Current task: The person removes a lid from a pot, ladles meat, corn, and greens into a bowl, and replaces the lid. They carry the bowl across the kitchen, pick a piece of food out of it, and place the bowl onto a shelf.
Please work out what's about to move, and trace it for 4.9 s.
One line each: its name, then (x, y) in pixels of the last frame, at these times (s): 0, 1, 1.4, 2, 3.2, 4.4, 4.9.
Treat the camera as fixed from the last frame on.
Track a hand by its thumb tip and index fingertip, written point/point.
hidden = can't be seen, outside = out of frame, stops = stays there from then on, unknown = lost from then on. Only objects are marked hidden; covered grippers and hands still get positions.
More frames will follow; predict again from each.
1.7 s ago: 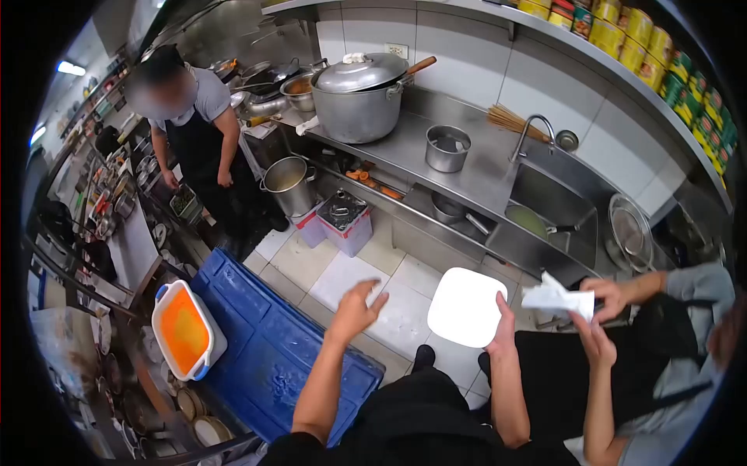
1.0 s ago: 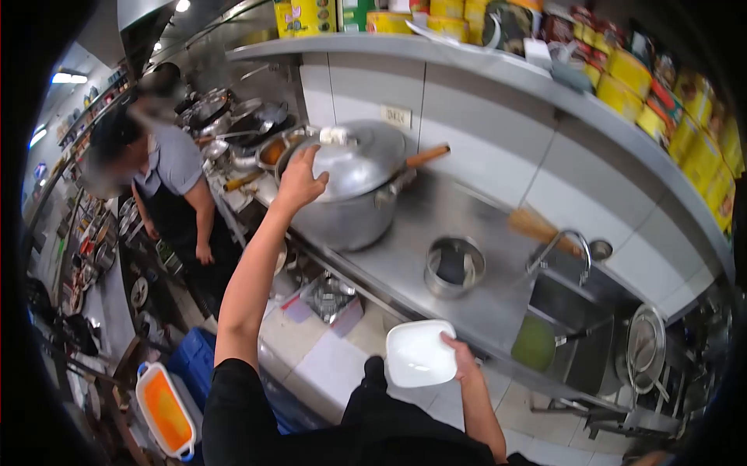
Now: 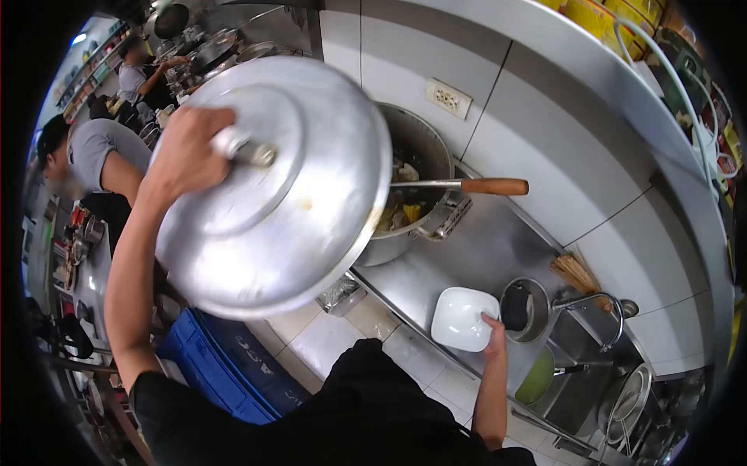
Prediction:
white square bowl: (463, 319) (533, 400) (521, 398) (495, 353) (445, 339) (407, 291) (388, 277)
large aluminum pot lid: (272, 186) (402, 349) (423, 324) (372, 279) stops
metal ladle with wooden handle: (444, 184) (444, 184) (444, 184) (440, 174) (307, 115) (315, 131) (318, 131)
left hand: (216, 153)/(217, 136) (414, 354)/(416, 346) (436, 326)/(439, 319) (427, 187)/(432, 172) (288, 73)/(298, 89) (262, 88)/(275, 118) (276, 76)/(285, 100)
right hand: (483, 314)/(477, 307) (557, 404)/(547, 389) (544, 404)/(537, 388) (514, 359)/(513, 349) (471, 341)/(470, 333) (444, 292)/(441, 281) (422, 262)/(427, 253)

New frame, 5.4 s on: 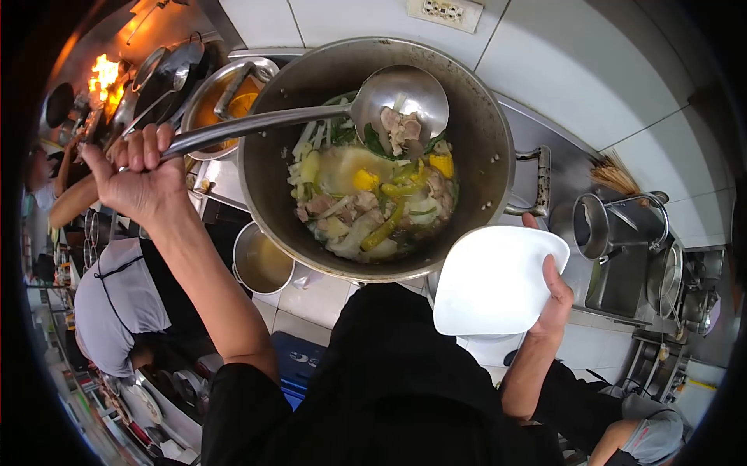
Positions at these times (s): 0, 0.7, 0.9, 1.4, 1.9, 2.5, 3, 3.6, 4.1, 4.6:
white square bowl: (497, 280) (460, 223) (442, 227) (495, 220) (505, 237) (512, 223) (518, 205) (519, 205) (519, 208) (515, 214)
metal ladle with wooden handle: (280, 118) (259, 95) (293, 111) (236, 117) (243, 185) (250, 156) (253, 131) (262, 79) (305, 37) (319, 51)
right hand: (553, 258)/(524, 222) (541, 201)/(487, 184) (531, 190)/(472, 172) (568, 216)/(531, 195) (571, 235)/(540, 212) (574, 221)/(545, 200) (579, 204)/(549, 185) (583, 204)/(546, 184) (582, 209)/(550, 186) (583, 213)/(550, 189)

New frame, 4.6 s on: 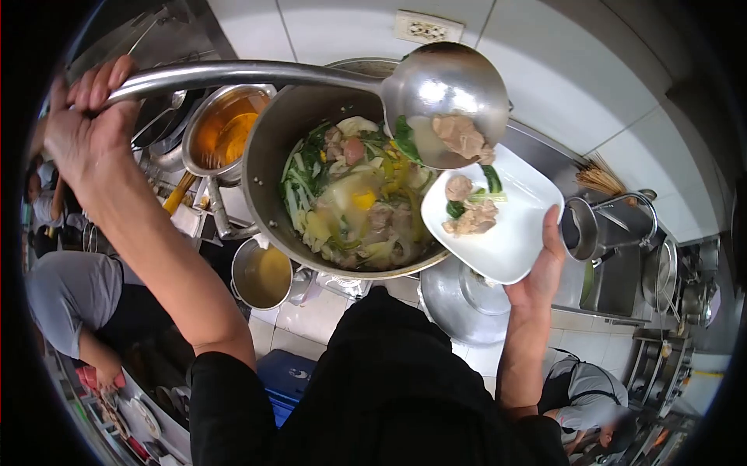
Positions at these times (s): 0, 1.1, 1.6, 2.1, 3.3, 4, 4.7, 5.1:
white square bowl: (493, 216) (500, 216) (496, 217) (494, 215) (515, 221) (511, 156) (503, 140) (504, 146)
metal ladle with wooden handle: (309, 75) (329, 151) (329, 157) (292, 147) (274, 113) (395, 193) (285, 135) (265, 153)
right hand: (556, 208)/(524, 190) (560, 220)/(531, 200) (558, 217)/(527, 197) (554, 215)/(525, 196) (566, 226)/(542, 205) (563, 162)/(538, 141) (556, 146)/(530, 127) (562, 154)/(531, 133)

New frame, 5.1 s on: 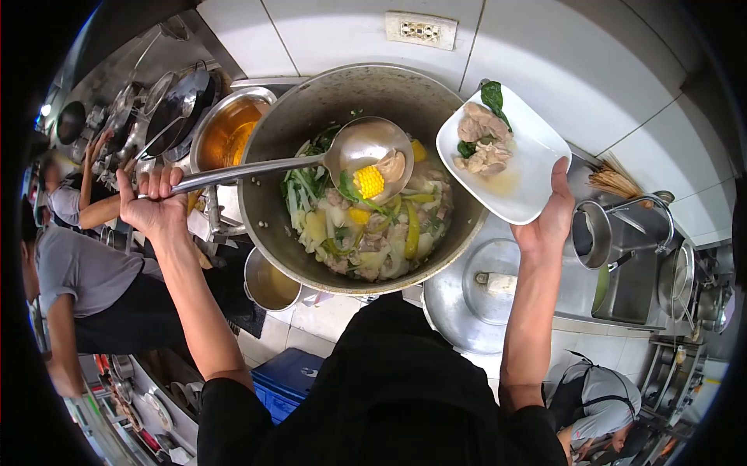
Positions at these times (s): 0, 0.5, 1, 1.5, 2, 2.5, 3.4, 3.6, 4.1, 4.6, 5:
white square bowl: (503, 153) (504, 154) (506, 156) (506, 158) (509, 158) (521, 138) (487, 134) stops
metal ladle with wooden handle: (257, 169) (242, 182) (246, 221) (244, 246) (250, 223) (261, 162) (385, 211) (344, 173) (324, 132) (334, 116) (301, 142)
left hand: (118, 169)/(140, 197) (81, 241)/(123, 249) (101, 275)/(156, 288) (88, 339)/(142, 346) (101, 302)/(144, 310) (143, 233)/(207, 218) (423, 259)/(394, 249) (395, 126)/(390, 172) (394, 134)/(367, 150) (318, 46)/(312, 96) (215, 89)/(233, 131)
right hand: (566, 161)/(533, 138) (562, 161)/(534, 139) (561, 160)/(536, 141) (560, 162)/(532, 142) (558, 163)/(534, 143) (572, 141)/(545, 124) (548, 139)/(517, 120) (547, 142)/(518, 121) (545, 140)/(515, 121) (546, 134)/(516, 116) (548, 137)/(520, 116)

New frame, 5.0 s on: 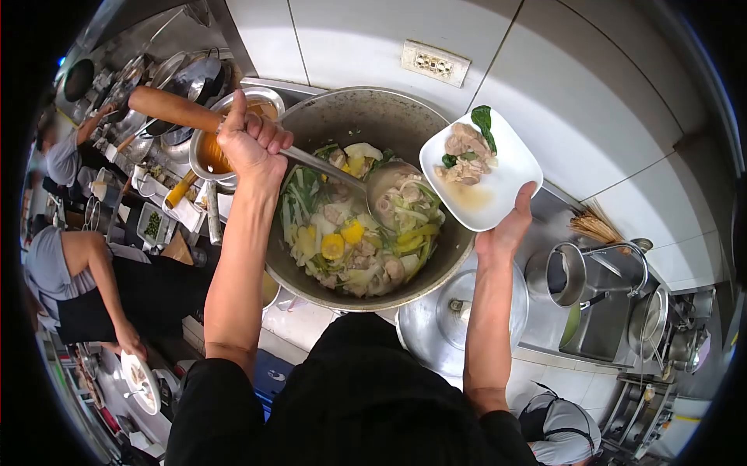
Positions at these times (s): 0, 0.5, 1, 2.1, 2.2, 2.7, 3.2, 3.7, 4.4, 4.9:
white square bowl: (480, 169) (482, 171) (488, 187) (490, 194) (490, 193) (487, 192) (483, 191) (496, 199) (482, 186) (481, 179)
metal ladle with wooden handle: (306, 158) (252, 177) (242, 193) (229, 155) (229, 154) (238, 156) (263, 132) (256, 125) (331, 144) (308, 160)
left hand: (233, 91)/(244, 136) (166, 112)/(185, 163) (149, 135)/(163, 175) (141, 95)/(148, 135) (143, 92)/(150, 135) (148, 90)/(152, 130) (208, 44)/(200, 76) (203, 42)/(202, 81) (327, 110)/(319, 145) (249, 82)/(253, 118)
right hand: (534, 184)/(511, 161) (536, 188)/(512, 164) (542, 204)/(520, 181) stops

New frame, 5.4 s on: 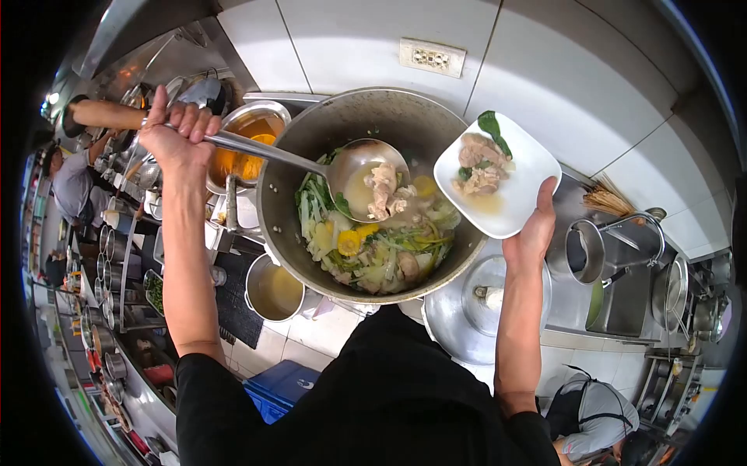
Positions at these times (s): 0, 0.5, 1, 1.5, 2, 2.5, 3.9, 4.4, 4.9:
white square bowl: (497, 175) (435, 183) (416, 196) (414, 195) (439, 175) (507, 163) (495, 163) stops
metal ladle with wooden handle: (263, 150) (220, 116) (250, 112) (257, 99) (242, 116) (271, 173) (380, 161) (331, 159) (315, 165)
left hand: (160, 86)/(168, 126) (79, 85)/(83, 127) (74, 89)/(94, 141) (93, 63)/(112, 110) (92, 106)/(101, 140) (173, 171)/(212, 200) (343, 102)/(352, 144) (248, 102)/(264, 139) (233, 110)/(247, 147)
right hand: (554, 179)/(527, 162) (495, 170)/(470, 165) (470, 172)/(446, 168) (465, 172)/(439, 170) (496, 162)/(466, 155) (560, 167)/(536, 148) (551, 178)/(523, 157) (551, 173)/(526, 151) (550, 170)/(526, 150)

